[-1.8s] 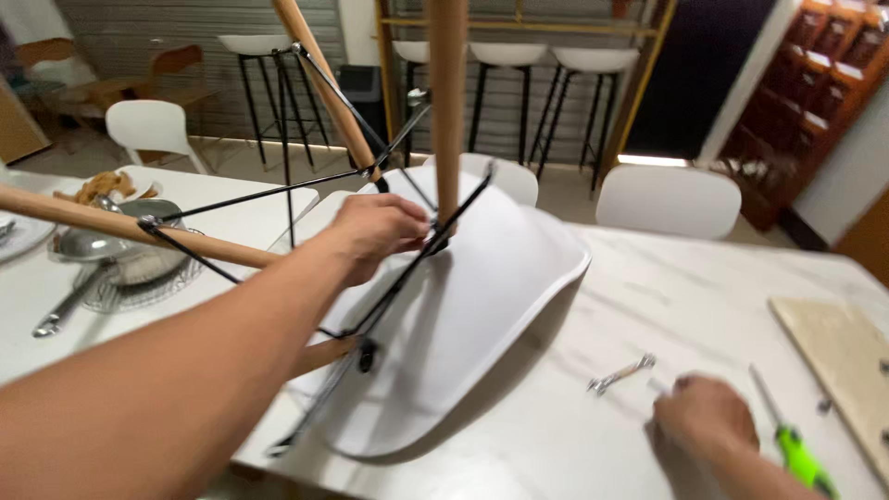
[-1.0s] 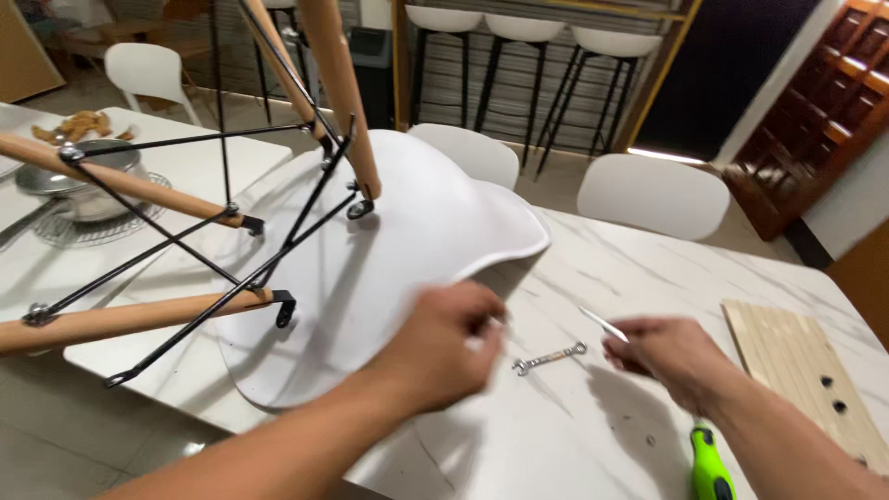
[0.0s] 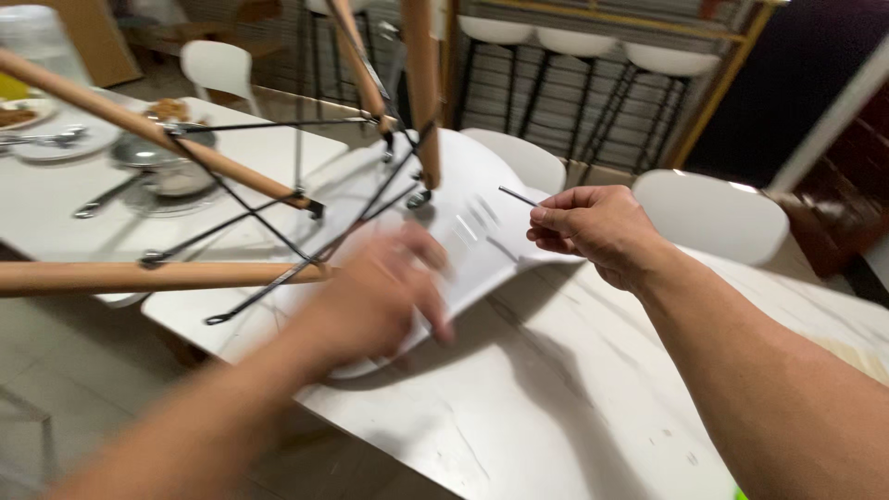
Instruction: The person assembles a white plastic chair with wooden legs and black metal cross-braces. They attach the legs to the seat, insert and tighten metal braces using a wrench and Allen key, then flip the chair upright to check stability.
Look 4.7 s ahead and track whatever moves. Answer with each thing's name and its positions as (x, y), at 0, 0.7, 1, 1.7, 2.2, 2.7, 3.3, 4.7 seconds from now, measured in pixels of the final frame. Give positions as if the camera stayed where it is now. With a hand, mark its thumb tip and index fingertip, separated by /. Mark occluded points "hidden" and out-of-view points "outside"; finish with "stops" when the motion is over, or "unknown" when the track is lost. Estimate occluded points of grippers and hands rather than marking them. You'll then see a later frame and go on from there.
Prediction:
small silver wrench: (509, 289) (386, 184) (392, 185) (390, 186) (393, 181) stops
silver Allen key: (525, 200) (468, 185) (465, 186) (461, 189) (463, 180) stops
left hand: (421, 290)/(435, 276) (379, 179)/(375, 199) (384, 175)/(385, 188) (386, 174)/(383, 195) (392, 168)/(388, 189) (390, 173)/(384, 193) (395, 170)/(393, 195) (390, 170)/(376, 191)
right hand: (539, 213)/(541, 219) (481, 190)/(482, 194) (477, 193)/(476, 190) (478, 192)/(477, 194) (482, 166)/(464, 153) (482, 187)/(465, 182) (482, 181)/(480, 197) (485, 179)/(473, 178)

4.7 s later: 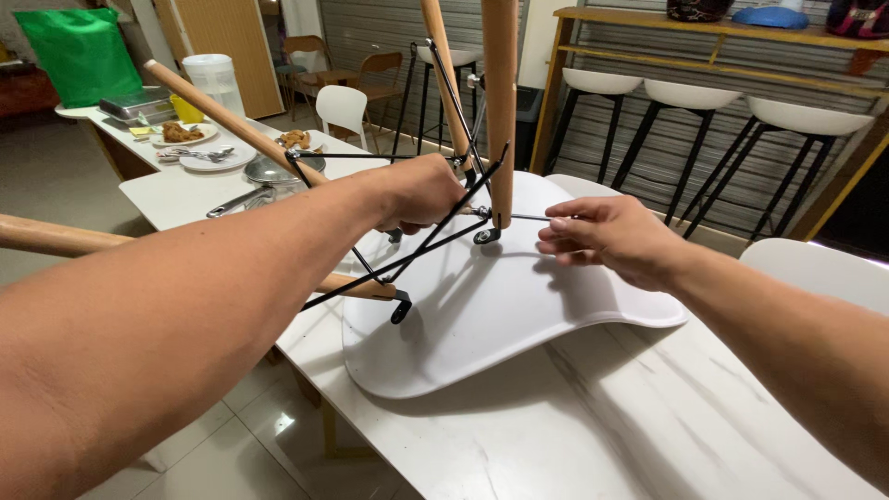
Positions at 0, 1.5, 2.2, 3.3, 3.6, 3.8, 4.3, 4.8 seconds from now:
small silver wrench: (464, 210) (457, 214) (276, 326) (244, 264) (232, 218) (315, 168) (490, 66) (472, 71)
silver Allen key: (542, 218) (532, 227) (621, 289) hidden hidden hidden (574, 114) (562, 120)
black metal cross-brace: (418, 253) (418, 253) (418, 253) (412, 239) (426, 242) (438, 243) (436, 251) (430, 251)
left hand: (463, 202)/(446, 220) (449, 205)/(439, 226) (316, 345)/(321, 363) (274, 266)/(282, 263) (279, 219)/(285, 226) (440, 104)/(450, 114) (499, 71)/(513, 88) (508, 88)/(503, 100)
right hand: (560, 219)/(547, 217) (549, 214)/(540, 228) (606, 230)/(595, 252) (471, 146)/(480, 150) (476, 142)/(478, 153) (490, 145)/(492, 153) (512, 100)/(536, 87) (492, 104)/(527, 71)

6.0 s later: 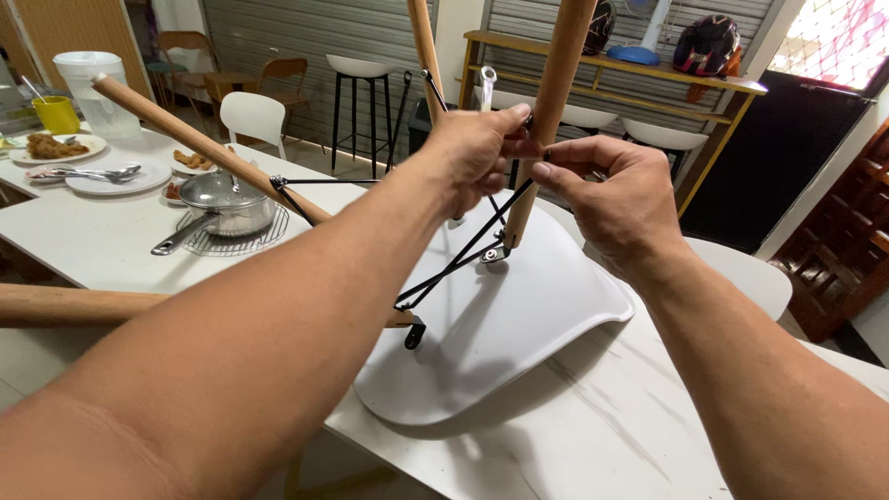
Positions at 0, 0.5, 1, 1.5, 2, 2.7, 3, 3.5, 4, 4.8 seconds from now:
small silver wrench: (486, 101) (492, 100) (489, 102) (475, 99) (480, 153) (473, 137) (482, 142) (467, 102) (479, 93) (471, 85)
black metal cross-brace: (447, 271) (442, 273) (441, 275) (440, 267) (441, 265) (442, 261) stops
left hand: (522, 106)/(531, 131) (500, 124)/(522, 146) (513, 107)/(509, 133) (512, 106)/(506, 131) (513, 169)/(497, 189) (508, 156)/(495, 173) (519, 160)/(501, 182) (504, 132)/(503, 137) (503, 132)/(503, 129) (503, 123)/(500, 121)
right hand: (537, 170)/(538, 157) (523, 181)/(526, 168) (528, 169)/(522, 155) (523, 167)/(541, 158) (520, 160)/(526, 134) (515, 147)/(521, 145) (511, 141)/(523, 146) (507, 141)/(521, 144) (510, 142)/(516, 141) (504, 142)/(519, 134)

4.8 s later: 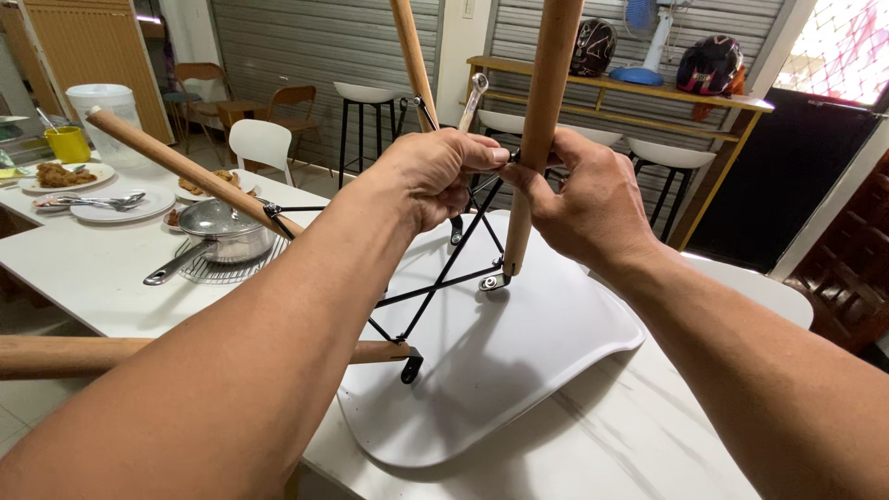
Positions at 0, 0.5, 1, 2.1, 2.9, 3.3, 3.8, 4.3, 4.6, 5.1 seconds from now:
small silver wrench: (469, 111) (482, 109) (490, 106) (484, 116) (481, 117) (478, 113) (501, 174) (505, 167) (505, 158) (505, 160)
silver Allen key: hidden hidden hidden hidden hidden hidden hidden (574, 186) (566, 139) (562, 149)
left hand: (503, 149)/(500, 147) (510, 155)/(501, 148) (508, 153)/(505, 147) (507, 139)/(497, 160) (507, 159)/(508, 150) (498, 142)/(493, 144) (502, 200)/(499, 174) (510, 198)/(498, 173) (515, 190)/(523, 166) (503, 191)/(506, 148)
right hand: (503, 169)/(520, 160) (505, 169)/(528, 163) (513, 172)/(529, 163) (507, 170)/(525, 156) (504, 171)/(525, 156) (503, 173)/(525, 154) (556, 193)/(518, 164) (596, 186)/(574, 206) (574, 146)/(544, 144) (572, 159)/(554, 148)

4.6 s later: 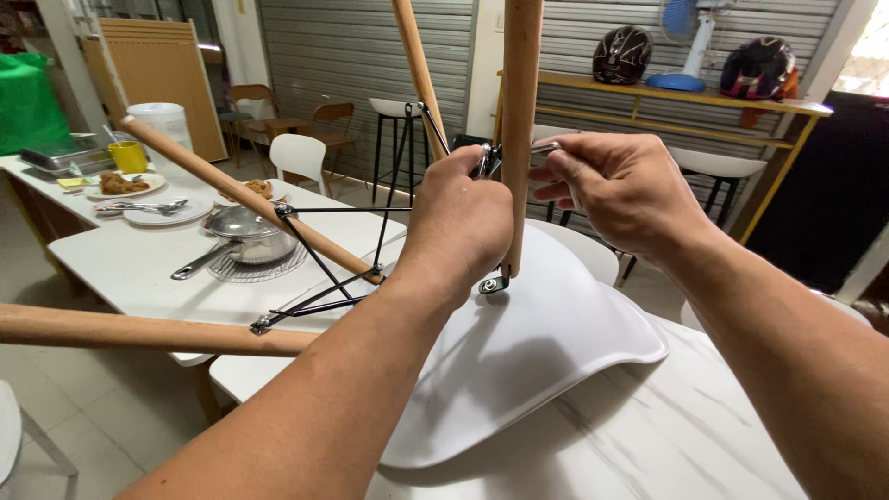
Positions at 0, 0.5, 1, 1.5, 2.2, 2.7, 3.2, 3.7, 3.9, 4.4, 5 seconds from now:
small silver wrench: (482, 165) (482, 167) (485, 167) (502, 174) (496, 157) (492, 157) hidden hidden hidden (490, 167) (487, 170)
silver Allen key: (546, 147) (547, 158) (545, 158) (546, 218) (579, 148) (570, 156) (569, 153) (570, 151) (575, 157) (558, 177) (552, 166)
left hand: (487, 197)/(504, 174) (477, 197)/(488, 156) (472, 197)/(497, 165) (504, 195)/(510, 157) (507, 182)/(493, 165) (491, 177)/(489, 163) (484, 181)/(491, 167) (488, 176)/(494, 167) (490, 180)/(495, 164) (483, 188)/(482, 164) (482, 190)/(484, 169)
right hand: (553, 154)/(525, 153) (557, 167)/(540, 157) (551, 163)/(534, 158) (536, 207)/(526, 242) (611, 133)/(591, 133) (595, 148)/(577, 142) (596, 145)/(578, 134) (595, 147)/(575, 147) (597, 151)/(574, 157) (577, 180)/(576, 188) (570, 172)/(552, 164)

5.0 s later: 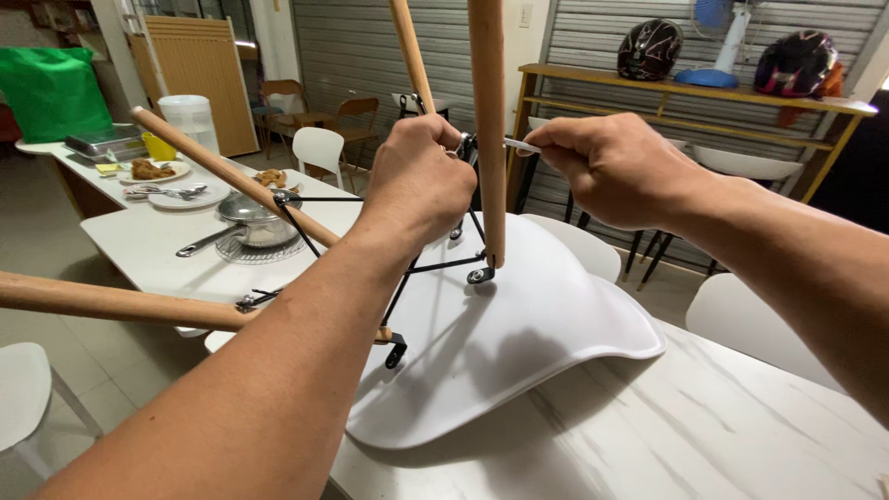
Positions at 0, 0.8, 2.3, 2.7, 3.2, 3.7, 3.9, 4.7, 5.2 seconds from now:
white plastic chair with wooden legs: (467, 315) (467, 315) (467, 315) (467, 315) (467, 315) (467, 315) (467, 315) (459, 322) (467, 272)
small silver wrench: (458, 150) (461, 144) (456, 149) (455, 149) (440, 150) (400, 137) (379, 167) (457, 170) (390, 73)
black metal cross-brace: (410, 271) (410, 271) (410, 271) (410, 271) (410, 271) (410, 271) (410, 271) (413, 256) (414, 249)
left hand: (452, 170)/(457, 149) (454, 160)/(461, 141) (450, 161)/(462, 145) (450, 162)/(465, 158) (449, 164)/(457, 156) (411, 149)/(417, 178) (383, 180)/(398, 185) (511, 175)/(486, 194) (459, 79)/(438, 105)
right hand: (543, 151)/(526, 144) (510, 142)/(528, 143) (515, 139)/(515, 132) (513, 131)/(525, 157) (530, 137)/(541, 175) (569, 194)/(569, 224) (582, 53)/(604, 79) (632, 340)/(622, 358) (683, 260)/(661, 249)

